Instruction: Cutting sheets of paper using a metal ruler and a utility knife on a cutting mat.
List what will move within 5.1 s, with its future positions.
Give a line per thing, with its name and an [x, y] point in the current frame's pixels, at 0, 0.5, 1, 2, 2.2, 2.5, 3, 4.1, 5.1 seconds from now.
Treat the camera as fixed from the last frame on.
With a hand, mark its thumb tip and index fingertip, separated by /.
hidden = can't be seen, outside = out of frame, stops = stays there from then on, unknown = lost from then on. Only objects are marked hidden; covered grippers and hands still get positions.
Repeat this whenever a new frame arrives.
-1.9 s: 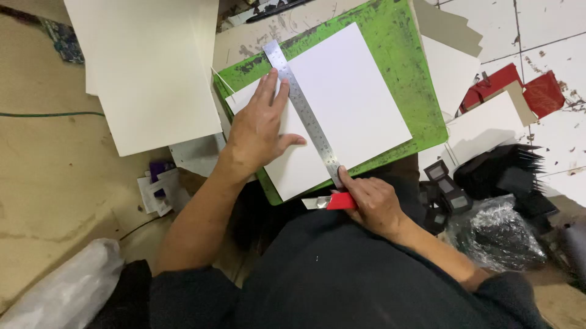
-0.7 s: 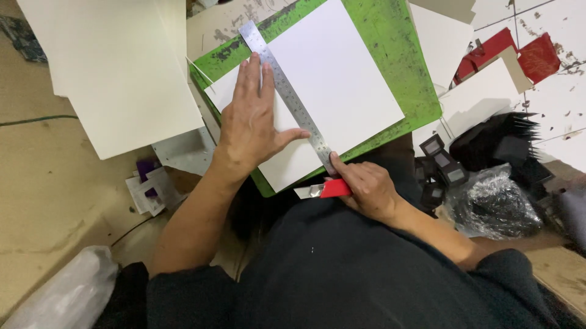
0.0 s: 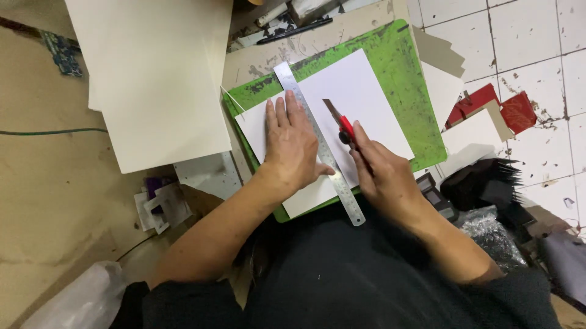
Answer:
red utility knife: [349, 131] [316, 105] [337, 148] [320, 110] [316, 102] [322, 120] [372, 213] [353, 181] [317, 104]
stack of white paper: [330, 131] [327, 128] [331, 129] [329, 130] [327, 128] [330, 127] [335, 131] [343, 93] [343, 93]
right hand: [353, 155]/[351, 122] [331, 134]/[321, 99] [342, 184]/[340, 145] [335, 137]/[323, 106] [331, 130]/[318, 96] [338, 153]/[320, 116] [400, 256]/[378, 210] [371, 222]/[357, 182] [331, 130]/[322, 100]

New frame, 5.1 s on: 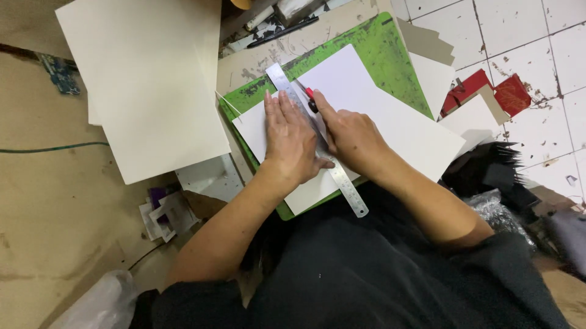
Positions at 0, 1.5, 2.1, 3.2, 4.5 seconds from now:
red utility knife: [311, 98] [374, 168] [306, 101] [372, 152] [371, 203]
right hand: [326, 122]/[315, 94] [398, 207]/[380, 162] [326, 134]/[308, 100] [391, 185]/[376, 140] [395, 239]/[374, 204]

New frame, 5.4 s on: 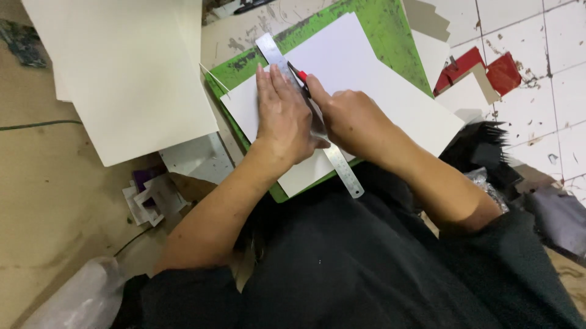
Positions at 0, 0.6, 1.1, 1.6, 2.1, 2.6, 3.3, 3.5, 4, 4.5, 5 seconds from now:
red utility knife: [304, 80] [369, 183] [303, 67] [350, 153] [374, 163] [297, 69] [367, 182] [372, 145] [297, 72] [367, 177] [452, 93]
white paper sheet: [396, 105] [396, 105] [396, 105] [396, 105] [396, 105] [396, 105] [396, 105] [396, 105] [396, 105] [396, 105] [376, 118]
right hand: [327, 115]/[307, 82] [388, 222]/[374, 184] [321, 95]/[305, 64] [370, 190]/[355, 152] [411, 211]/[384, 163] [318, 97]/[301, 70] [389, 221]/[373, 183] [393, 188]/[383, 143] [315, 106]/[300, 79] [393, 212]/[374, 173] [419, 130]/[444, 116]

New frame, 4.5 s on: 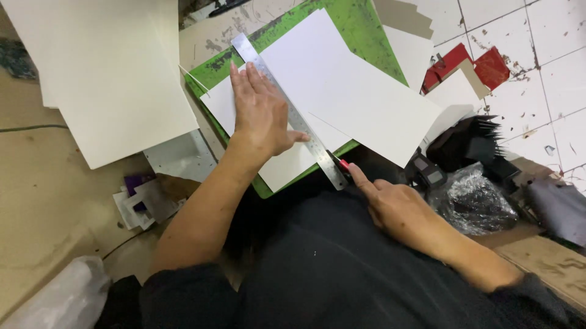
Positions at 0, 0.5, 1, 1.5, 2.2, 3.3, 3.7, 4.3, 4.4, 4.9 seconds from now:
red utility knife: [346, 166] [424, 79] [373, 58] [382, 40] [376, 36] [277, 72] [282, 79] [360, 162] [383, 140] [358, 35]
white paper sheet: [368, 108] [352, 108] [330, 99] [333, 88] [335, 84] [332, 60] [332, 60] [332, 60] [332, 60] [324, 71]
stack of white paper: [303, 57] [303, 57] [327, 101] [332, 91] [334, 87] [329, 65] [329, 65] [329, 65] [329, 65] [322, 75]
narrow white paper strips: hidden hidden [275, 162] [284, 165] stops
right hand: [374, 200]/[353, 162] [395, 118]/[419, 103] [356, 94]/[375, 81] [363, 76]/[373, 65] [363, 71]/[370, 63] [294, 99]/[281, 67] [305, 108]/[283, 76] [393, 196]/[364, 159] [387, 167]/[376, 131] [344, 78]/[364, 57]

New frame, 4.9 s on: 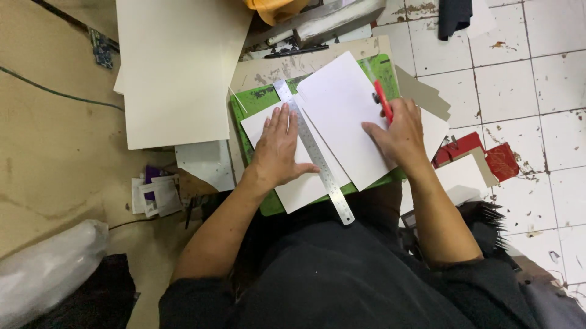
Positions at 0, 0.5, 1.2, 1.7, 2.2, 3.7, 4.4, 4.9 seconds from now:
metal ruler: [313, 152] [313, 151] [315, 152] [283, 89] [283, 89] [380, 109] [390, 123] [390, 123]
red utility knife: [383, 101] [391, 98] [491, 41] [346, 158] [354, 181] [365, 112] [375, 119] [375, 119]
white paper sheet: [348, 121] [345, 127] [418, 68] [299, 169] [295, 165] [295, 166] [305, 156] [306, 165]
stack of white paper: [346, 123] [343, 128] [415, 71] [291, 157] [289, 156] [294, 158] [308, 146] [318, 160]
left hand: [323, 176]/[294, 114] [321, 174]/[294, 114] [321, 172]/[295, 111] [263, 161]/[249, 149] [284, 162]/[247, 146] [289, 139]/[264, 111] [270, 165]/[231, 138] [266, 166]/[244, 149]
right hand: [363, 131]/[384, 119] [367, 131]/[388, 119] [452, 71]/[474, 62] [327, 180]/[345, 167] [332, 206]/[349, 191] [362, 128]/[379, 112] [357, 157]/[367, 122] [360, 168]/[366, 139]

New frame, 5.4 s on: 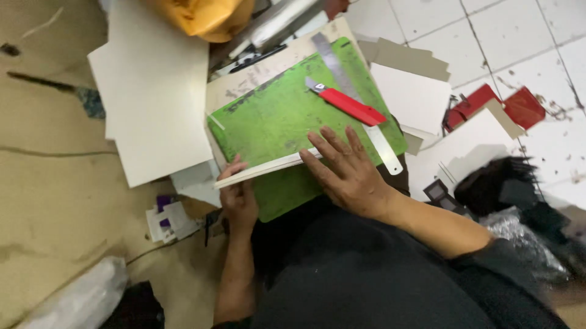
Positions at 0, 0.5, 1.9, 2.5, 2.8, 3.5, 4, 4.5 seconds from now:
white paper sheet: [273, 170] [281, 171] [475, 141] [507, 111] [460, 134] [329, 79] [290, 106] [317, 106]
stack of white paper: [273, 166] [274, 167] outside stops
narrow white paper strips: hidden hidden [447, 142] [517, 64] stops
large cream paper sheets: [156, 96] [156, 96] [156, 96] [156, 96] [156, 96] [195, 46] [195, 51] [185, 61]
left hand: [249, 173]/[241, 166] [250, 175]/[232, 161] [343, 156]/[328, 125] [339, 161]/[312, 129] [352, 152]/[333, 118] [173, 85]/[138, 82] [146, 81]/[131, 82] [145, 84]/[110, 92]
right hand: [314, 175]/[298, 153] [315, 174]/[289, 168] [484, 148]/[479, 153] [519, 114]/[522, 125] [474, 135]/[477, 144] [355, 77]/[354, 63] [305, 92]/[299, 77] [328, 95]/[323, 81]

